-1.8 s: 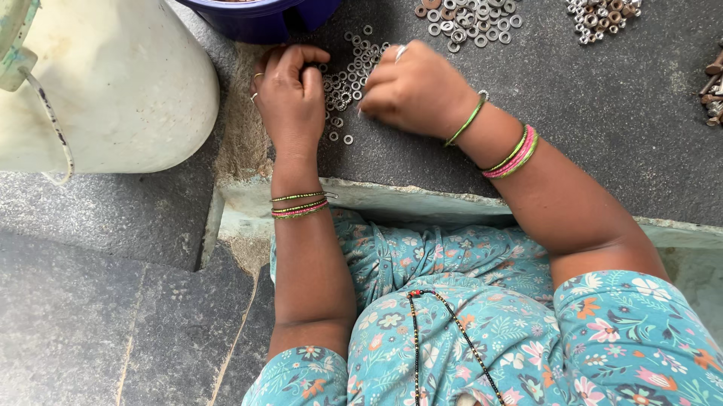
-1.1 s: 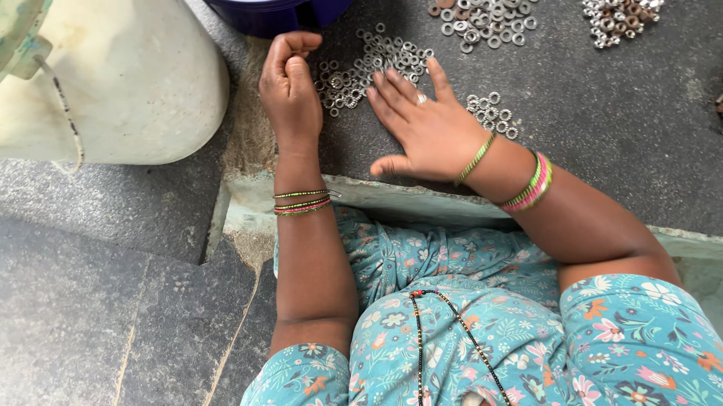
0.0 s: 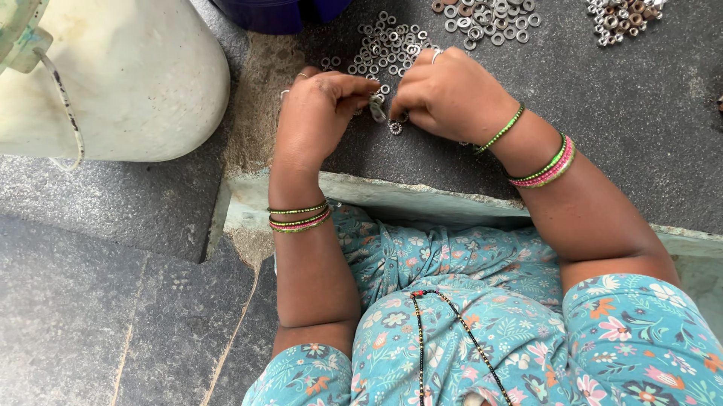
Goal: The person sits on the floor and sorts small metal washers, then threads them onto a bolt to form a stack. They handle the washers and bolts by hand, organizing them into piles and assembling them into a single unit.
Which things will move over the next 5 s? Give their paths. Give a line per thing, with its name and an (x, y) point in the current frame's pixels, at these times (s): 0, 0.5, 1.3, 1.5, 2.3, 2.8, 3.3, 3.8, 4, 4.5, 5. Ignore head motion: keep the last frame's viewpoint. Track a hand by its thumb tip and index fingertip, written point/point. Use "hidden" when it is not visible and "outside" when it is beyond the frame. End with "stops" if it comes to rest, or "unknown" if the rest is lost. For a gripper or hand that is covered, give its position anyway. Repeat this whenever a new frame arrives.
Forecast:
left hand: (362, 101)/(372, 84) (371, 117)/(372, 93) (369, 118)/(361, 91) (358, 111)/(360, 88) (368, 90)/(364, 77) (356, 97)/(363, 84) (335, 80)/(344, 74) (343, 88)/(355, 83) (341, 89)/(355, 84) (347, 95)/(359, 87) (365, 106)/(371, 106)
right hand: (409, 116)/(399, 117) (403, 106)/(388, 104) (402, 140)/(398, 123) (411, 142)/(402, 130) (441, 107)/(422, 102) (405, 82)/(409, 74) (409, 97)/(401, 97) (386, 101)/(394, 91) (405, 96)/(407, 88) (405, 100)/(400, 78) (438, 109)/(438, 100)

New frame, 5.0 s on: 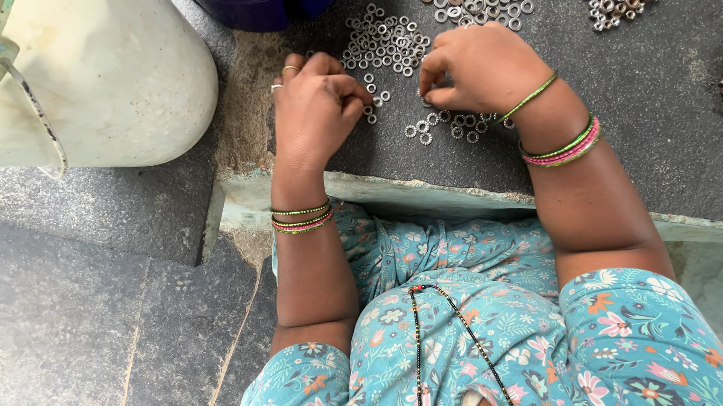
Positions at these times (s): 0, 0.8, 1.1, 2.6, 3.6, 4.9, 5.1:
left hand: (356, 100)/(363, 100) (306, 80)/(317, 68) (336, 125)/(332, 95) (310, 89)/(312, 77) (318, 98)/(303, 72) (302, 100)/(291, 84) (302, 97)/(296, 90)
right hand: (432, 100)/(432, 91) (409, 96)/(407, 88) (424, 94)/(425, 87) (416, 107)/(419, 100) (410, 93)/(404, 92) (431, 44)/(425, 42) (424, 59)/(409, 59)

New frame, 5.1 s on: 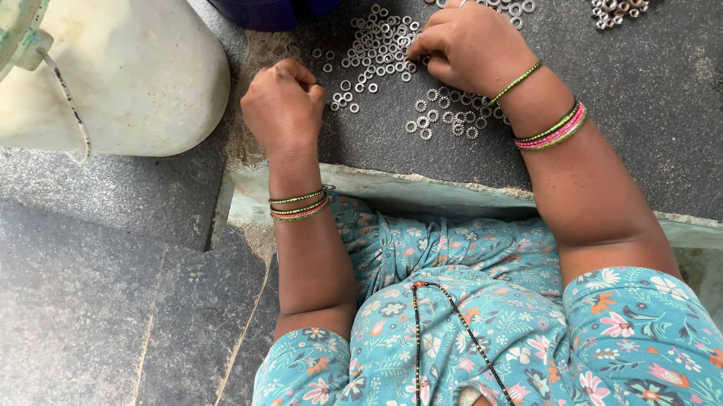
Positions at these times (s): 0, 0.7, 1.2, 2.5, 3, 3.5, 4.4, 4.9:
pile of small silver washers: (378, 45) (378, 45) (378, 45) (378, 45) (378, 45) (369, 71) (374, 73) (380, 73)
left hand: (314, 93)/(308, 86) (395, 101)/(402, 96) (420, 104)/(425, 89) (405, 107)/(338, 30) (405, 99)/(332, 32) (401, 100)/(333, 34) (400, 100)/(358, 36) (388, 89)/(368, 34)
right hand: (431, 57)/(417, 57) (450, 30)/(430, 26) (443, 25)/outside (425, 60)/(406, 63) (411, 56)/outside (396, 76)/(362, 43) (387, 73)/(376, 52) (427, 145)/(457, 74)

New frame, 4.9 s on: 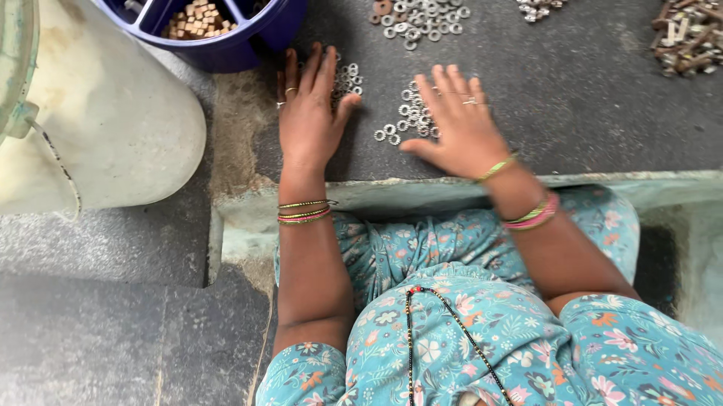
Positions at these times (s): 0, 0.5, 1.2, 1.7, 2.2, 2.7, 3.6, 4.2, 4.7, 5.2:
pile of small silver washers: (347, 81) (347, 81) (347, 81) (347, 81) (312, 89) (298, 84) (370, 131) (370, 137) (397, 132) (397, 132)
pile of toothed lock washers: (416, 113) (407, 106) hidden hidden (586, 123) stops
pile of large silver and rusty washers: (420, 17) (420, 17) (420, 17) (420, 17) (420, 17) (420, 17) (420, 17) (420, 17) (420, 17) outside
left hand: (358, 99)/(329, 49) (349, 83)/(338, 51) (347, 87)/(342, 57) (346, 78)/(339, 50) (281, 68)/(281, 19) (255, 67)/(265, 21) (354, 84)/(333, 32) (318, 76)/(299, 21) (329, 80)/(345, 42) (341, 74)/(355, 42)
right hand: (403, 146)/(421, 74) (383, 123)/(382, 93) (435, 131)/(434, 106) (562, 89)/(574, 70) (311, 122)/(294, 35) (307, 110)/(285, 91) (371, 137)/(350, 95) (373, 175)/(341, 102) (391, 56)/outside (372, 4)/outside

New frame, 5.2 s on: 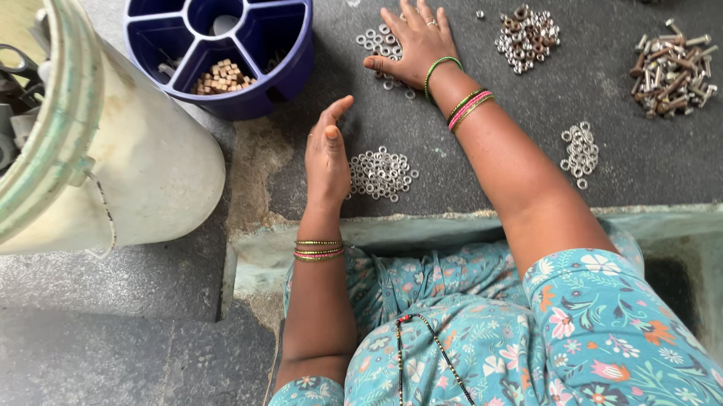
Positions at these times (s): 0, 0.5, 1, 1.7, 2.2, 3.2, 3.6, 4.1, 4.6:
pile of large silver and rusty washers: (395, 47) (412, 44) (463, 90) (457, 135) (457, 135) (458, 150) (510, 137) (528, 133) (517, 141)
left hand: (331, 130)/(347, 100) (340, 128)/(354, 101) (357, 135)/(363, 107) (361, 130)/(359, 102) (360, 127)/(362, 97) (460, 166)/(443, 123) (468, 83)/(465, 39) (509, 133)/(506, 86) (468, 135)/(440, 88)
right hand: (364, 66)/(385, 5) (376, 45)/(371, 14) (422, 100)/(423, 64) (378, 61)/(369, 8) (425, 104)/(397, 67) (464, 144)/(442, 117) (569, 132)/(561, 88) (568, 119)/(550, 80) (461, 137)/(448, 100)

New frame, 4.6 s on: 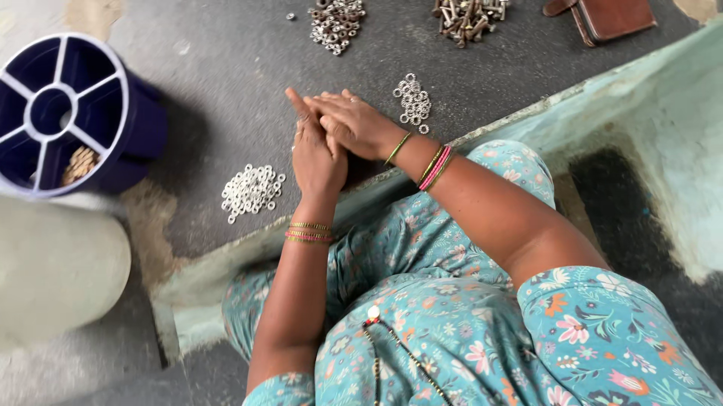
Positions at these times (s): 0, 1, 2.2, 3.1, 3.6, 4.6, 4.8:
pile of large silver and rusty washers: (367, 113) (345, 137) stops
silver bolt: hidden (513, 25) (338, 142) (333, 146) (343, 144) stops
left hand: (329, 122)/(283, 91) (334, 143)/(320, 92) (340, 146)/(332, 135) (354, 152)/(315, 116) (346, 145)/(340, 133) (352, 144)/(342, 129) (352, 146)/(332, 123)
right hand: (322, 126)/(306, 98) (516, 28)/(516, 16) (369, 140)/(360, 126) (356, 153)/(338, 143) (373, 126)/(362, 114) (347, 136)/(342, 130) (342, 130)/(350, 118)

